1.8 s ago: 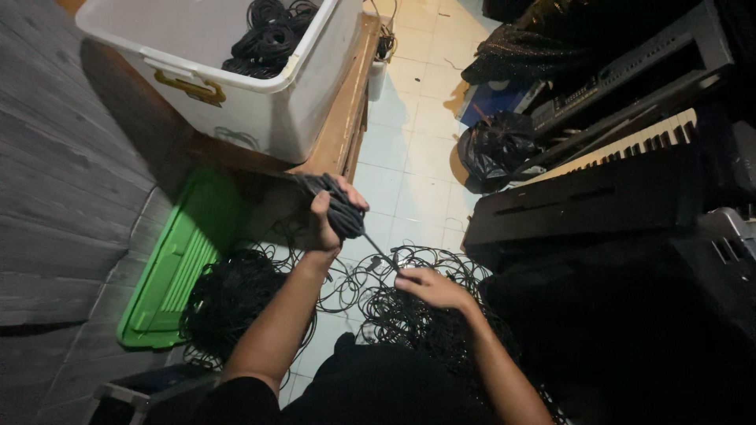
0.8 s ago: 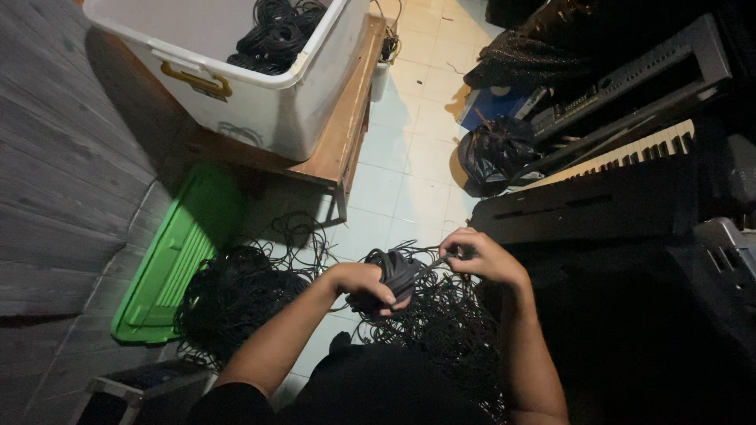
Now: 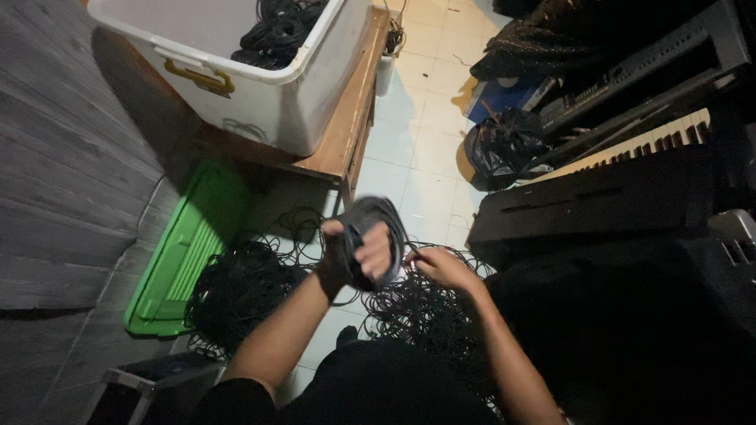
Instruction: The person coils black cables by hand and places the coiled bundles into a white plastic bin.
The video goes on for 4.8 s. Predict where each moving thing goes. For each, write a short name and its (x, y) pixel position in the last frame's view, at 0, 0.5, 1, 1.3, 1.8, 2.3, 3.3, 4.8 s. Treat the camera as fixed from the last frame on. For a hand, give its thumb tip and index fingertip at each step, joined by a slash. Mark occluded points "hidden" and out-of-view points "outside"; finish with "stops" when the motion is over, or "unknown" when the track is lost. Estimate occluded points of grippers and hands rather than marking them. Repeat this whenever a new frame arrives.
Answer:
black cable coil: (371, 242) (334, 192) (343, 188) (382, 233) (390, 266) (350, 211) (381, 267) (347, 215)
left hand: (327, 231)/(360, 245) (316, 165)/(334, 166) (382, 199)/(370, 206) (402, 226)/(393, 254) (393, 264)/(401, 282) (309, 195)/(346, 208) (401, 294)/(386, 294) (313, 199)/(350, 207)
right hand: (415, 265)/(407, 264) (406, 289)/(399, 284) (436, 269)/(423, 256) (446, 244)/(446, 235) (433, 231)/(435, 237) (402, 251)/(403, 269) (440, 262)/(427, 243) (392, 260)/(388, 267)

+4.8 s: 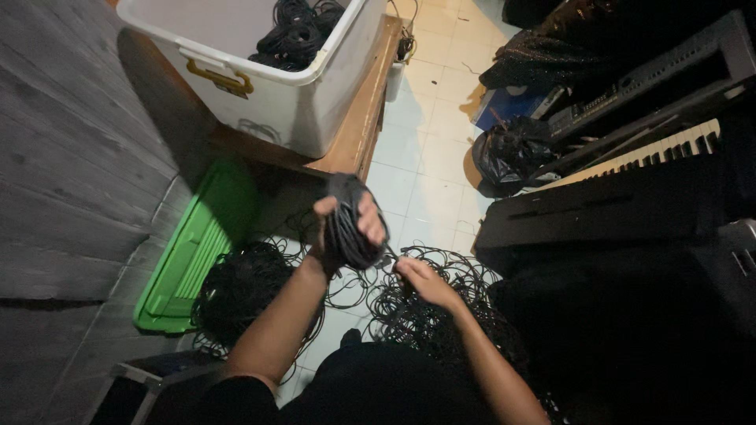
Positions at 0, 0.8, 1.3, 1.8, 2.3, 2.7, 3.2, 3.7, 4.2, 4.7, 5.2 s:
black cable coil: (353, 222) (345, 206) (390, 274) (379, 240) (326, 197) (361, 217) (406, 292) (363, 227) (327, 202) (396, 273) (403, 278)
left hand: (320, 206)/(357, 214) (380, 227)/(363, 220) (380, 290)/(395, 298) (373, 245)/(397, 243) (364, 200)/(358, 194) (401, 243)/(378, 240) (404, 314)/(413, 319) (335, 236)/(375, 236) (363, 211)/(360, 211) (413, 291)/(405, 290) (397, 291)/(413, 301)
right hand: (398, 267)/(393, 274) (467, 256)/(463, 246) (484, 201)/(480, 199) (416, 238)/(415, 249) (398, 301)/(394, 295) (417, 282)/(424, 277) (434, 243)/(440, 255) (401, 279)/(397, 282) (420, 301)/(417, 293) (439, 278)/(445, 266) (437, 242)/(439, 250)

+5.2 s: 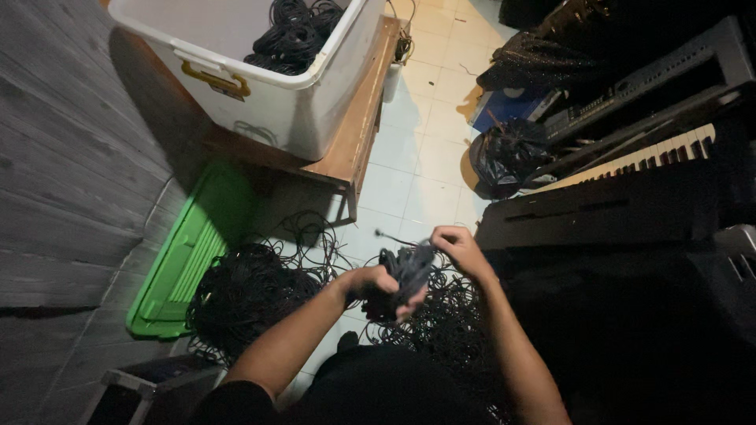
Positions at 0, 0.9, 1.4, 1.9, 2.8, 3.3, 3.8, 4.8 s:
black cable coil: (399, 280) (320, 197) (352, 217) (394, 298) (371, 241) (376, 244) (389, 247) (406, 217)
left hand: (395, 293)/(411, 303) (331, 193)/(334, 185) (386, 237)/(366, 240) (404, 291)/(403, 316) (335, 231)/(369, 247) (341, 223)/(371, 241) (368, 232)/(394, 254) (381, 202)/(398, 216)
right hand: (432, 243)/(434, 250) (398, 281)/(397, 282) (421, 265)/(421, 259) (435, 252)/(440, 245) (391, 247)/(380, 242) (418, 242)/(379, 245) (416, 252)/(398, 253) (416, 215)/(417, 202)

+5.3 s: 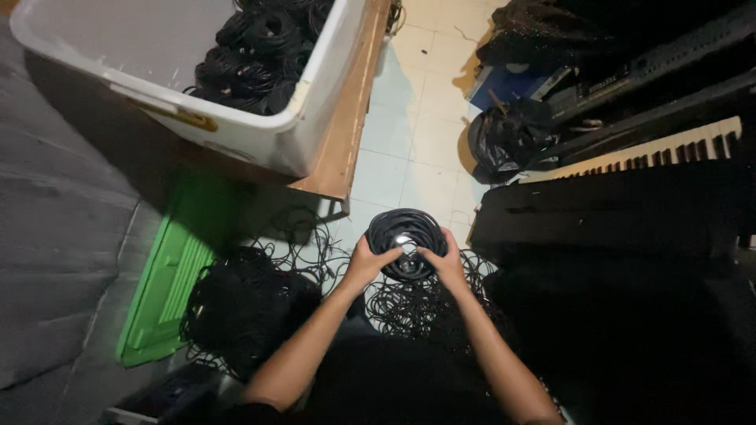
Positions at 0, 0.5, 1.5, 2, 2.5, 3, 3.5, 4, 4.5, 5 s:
black cable coil: (406, 243) (391, 169) (435, 19) outside outside outside outside outside outside outside
left hand: (400, 250)/(393, 229) (382, 165)/(374, 147) (434, 17)/(413, 11) outside outside outside outside/(188, 0) (234, 2)/(212, 29) outside (387, 18)/(360, 10)
right hand: (419, 249)/(432, 228) (406, 173)/(417, 154) (452, 2)/outside outside outside outside outside outside outside outside

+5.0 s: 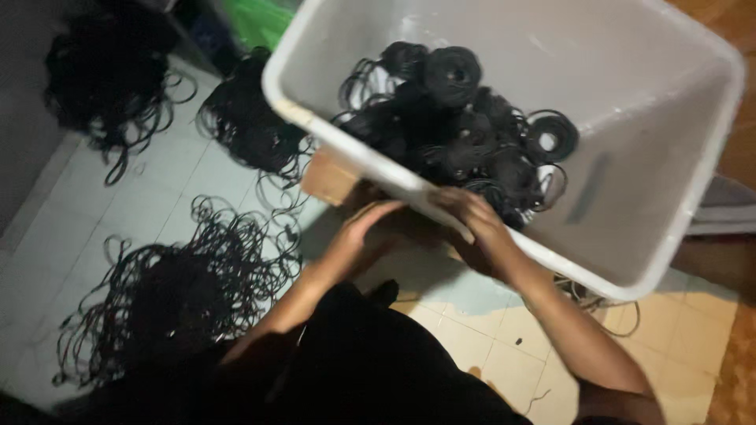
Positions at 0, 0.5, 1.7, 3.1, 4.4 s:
left hand: (397, 241)/(402, 203) (302, 323)/(308, 320) (162, 282)/(148, 262) outside (194, 305)/(197, 315)
right hand: (448, 228)/(437, 202) (377, 237)/(372, 258) (170, 165)/(182, 174) outside (144, 320)/(151, 329)

